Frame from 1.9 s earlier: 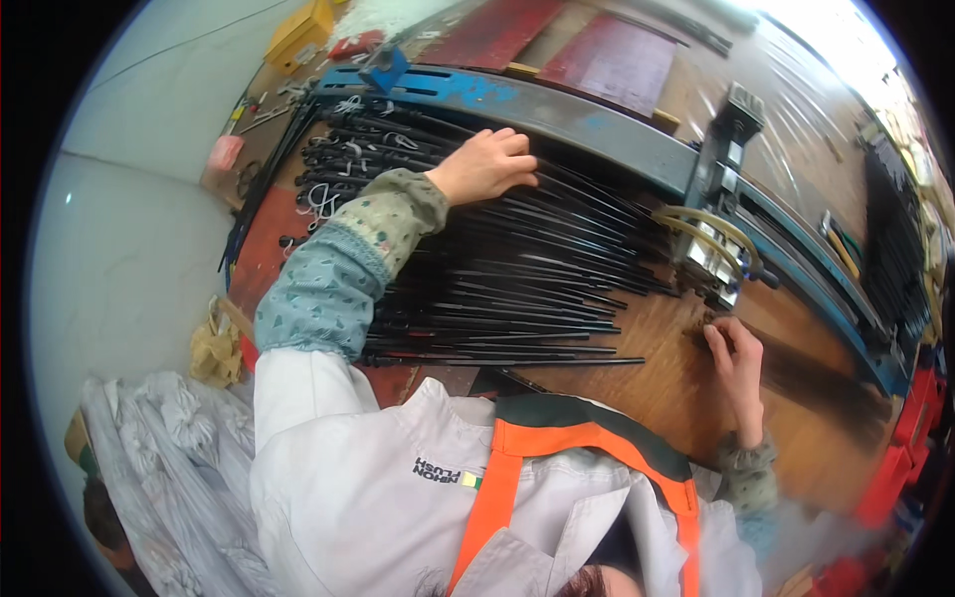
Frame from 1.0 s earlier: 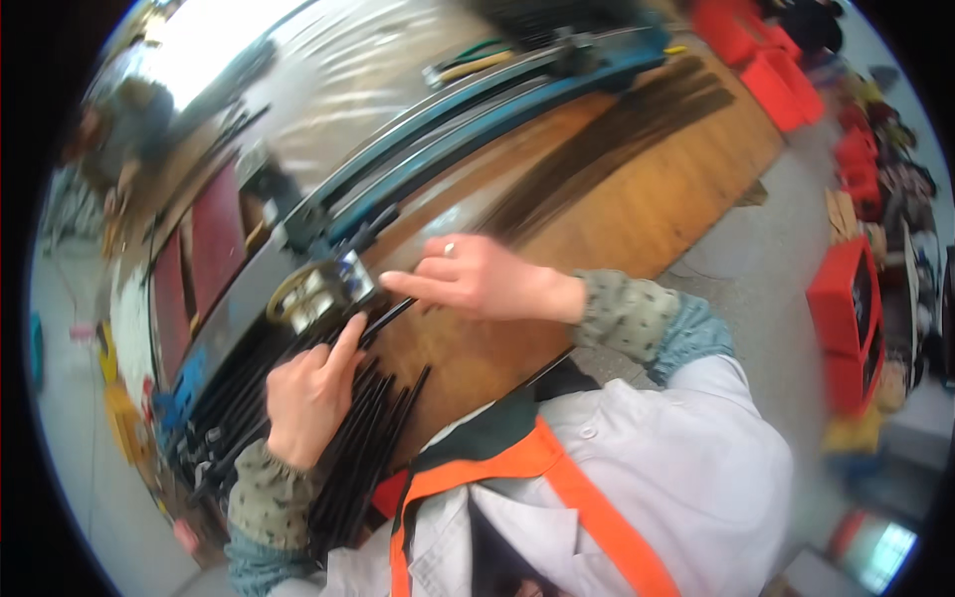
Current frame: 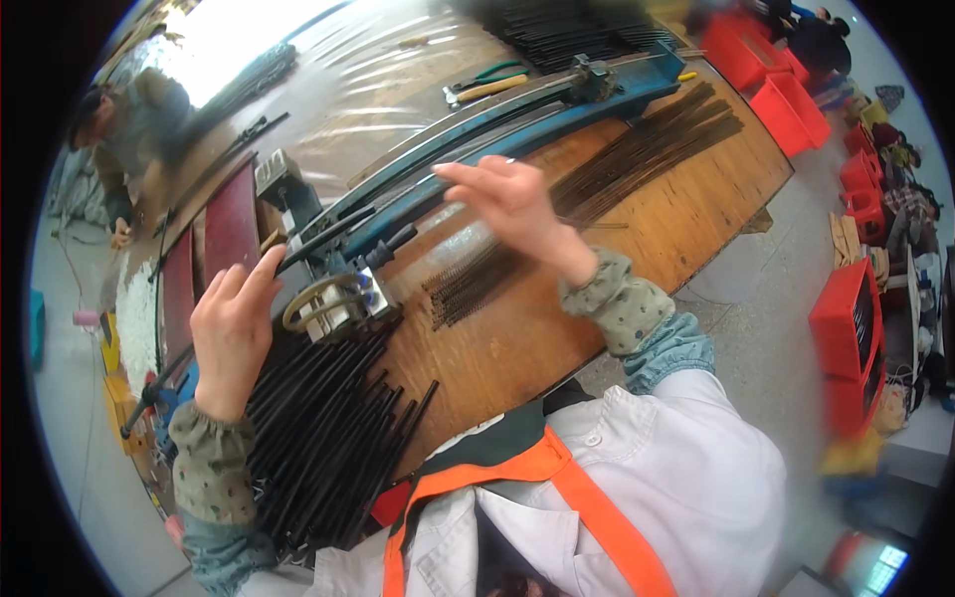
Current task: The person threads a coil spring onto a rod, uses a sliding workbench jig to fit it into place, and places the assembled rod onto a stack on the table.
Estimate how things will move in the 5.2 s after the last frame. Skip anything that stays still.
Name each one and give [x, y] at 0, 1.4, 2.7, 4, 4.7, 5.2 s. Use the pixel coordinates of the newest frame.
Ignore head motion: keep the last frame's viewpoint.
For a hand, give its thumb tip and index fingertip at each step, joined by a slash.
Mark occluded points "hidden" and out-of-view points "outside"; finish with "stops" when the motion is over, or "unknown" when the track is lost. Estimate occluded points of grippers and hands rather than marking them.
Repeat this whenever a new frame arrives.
black rod with handle: [239, 291] [174, 403] [222, 325] [198, 270] hidden hidden
black rod with handle: hidden hidden hidden hidden [329, 399] [311, 265]
long thin coil spring: [485, 179] [188, 254] hidden hidden hidden hidden
long thin coil spring: hidden hidden hidden hidden [572, 229] [611, 180]
metal sliding jig carriage: [592, 78] [592, 78] [421, 163] [593, 80] stops
left hand: [271, 282]/[279, 244] [178, 370]/[169, 358] [289, 255]/[284, 262] [331, 351]/[316, 347] [378, 384]/[382, 358] [361, 264]/[376, 232]
right hand: [451, 198]/[437, 164] [322, 189]/[327, 186] [459, 208]/[443, 194] [460, 287]/[460, 276] [481, 311]/[471, 299] [541, 182]/[544, 145]

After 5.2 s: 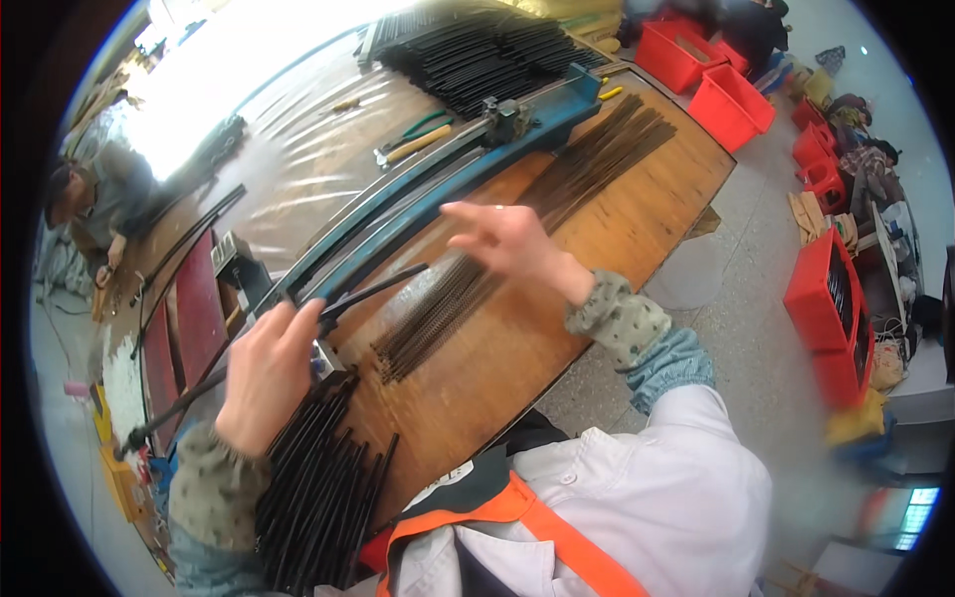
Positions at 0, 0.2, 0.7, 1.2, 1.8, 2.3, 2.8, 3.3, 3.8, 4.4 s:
black rod with handle: [261, 340] [295, 294] [288, 292] [214, 352] [129, 439] [149, 491] [190, 397] [189, 400] [197, 392] [180, 388]
long thin coil spring: [530, 216] [552, 190] [523, 198] [440, 235] [247, 216] [159, 330] hidden hidden hidden hidden
metal sliding jig carriage: [504, 119] [504, 119] [504, 119] [504, 119] [504, 119] [504, 119] [501, 125] [441, 163] [501, 120] [501, 120]
left hand: [304, 335]/[311, 305] [355, 282]/[360, 258] [337, 283]/[340, 262] [250, 333]/[252, 305] [139, 402]/[129, 388] [168, 441]/[161, 433] [250, 325]/[243, 328] [252, 328]/[247, 337] [250, 328]/[247, 336] [212, 353]/[207, 351]
right hand: [464, 232]/[459, 196] [460, 229]/[453, 188] [470, 199]/[469, 168] [408, 244]/[395, 217] [238, 297]/[236, 292] [247, 309]/[255, 296] [449, 149]/[446, 147] [429, 179]/[411, 171] [375, 295]/[357, 280] [403, 356]/[386, 342]

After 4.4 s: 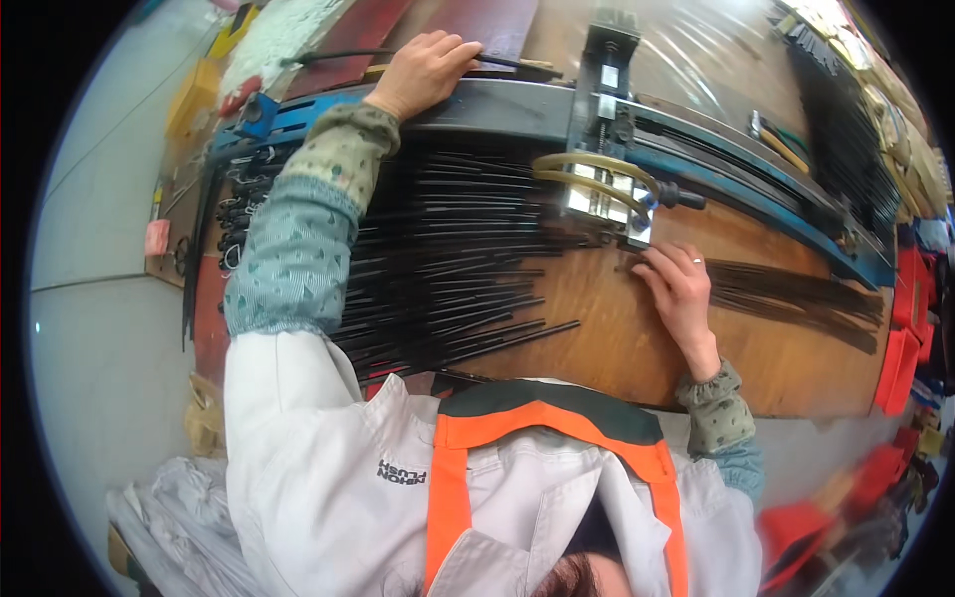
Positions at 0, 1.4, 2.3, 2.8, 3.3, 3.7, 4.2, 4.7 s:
black rod with handle: [418, 54] outside hidden hidden hidden hidden hidden hidden
black rod with handle: hidden [497, 273] [723, 161] [633, 100] [494, 63] [332, 27] [284, 109] [411, 71]
long thin coil spring: hidden [780, 308] [823, 285] [813, 286] [769, 179] [718, 36] outside hidden
left hand: [475, 63]/[474, 57] [538, 277]/[566, 264] [737, 199]/[759, 193] [666, 138]/[709, 134] [558, 75]/[601, 58] [379, 9]/outside [343, 74]/[339, 60] [568, 91]/[542, 85]
right hand: [643, 270]/[649, 248] [649, 286]/[655, 278] [806, 254]/[832, 244] [782, 250]/[811, 226] [762, 199]/[777, 179] [615, 62]/[607, 57] [645, 93]/[651, 89] [807, 194]/[808, 194]

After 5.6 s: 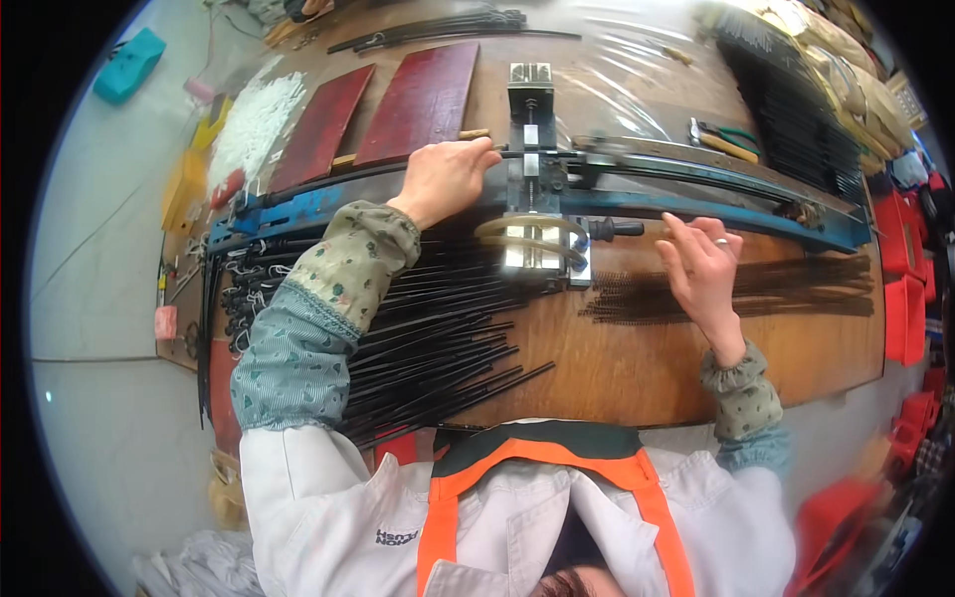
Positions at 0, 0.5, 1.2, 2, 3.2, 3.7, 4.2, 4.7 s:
black rod with handle: [380, 169] [390, 164] [381, 111] hidden hidden hidden hidden hidden
black rod with handle: hidden hidden hidden [467, 337] [638, 191] [584, 172] [505, 181] [334, 131]
long thin coil spring: hidden hidden hidden [739, 309] [805, 305] [776, 272] [735, 254] [655, 84]
metal sliding jig carriage: [589, 161] [811, 209] stops
left hand: [494, 157]/[478, 162] [506, 153]/[483, 155] [468, 297]/[452, 289] [540, 344]/[540, 325] [668, 226]/[719, 206] [623, 191]/[657, 175] [553, 193]/[606, 174] [373, 116]/[373, 89]
right hand: [668, 243]/[671, 217] [621, 247]/[628, 207] [610, 297]/[615, 298] [615, 329]/[612, 314] [736, 260]/[770, 225] [733, 242]/[760, 218] [688, 236]/[702, 205] [599, 150]/[595, 141]

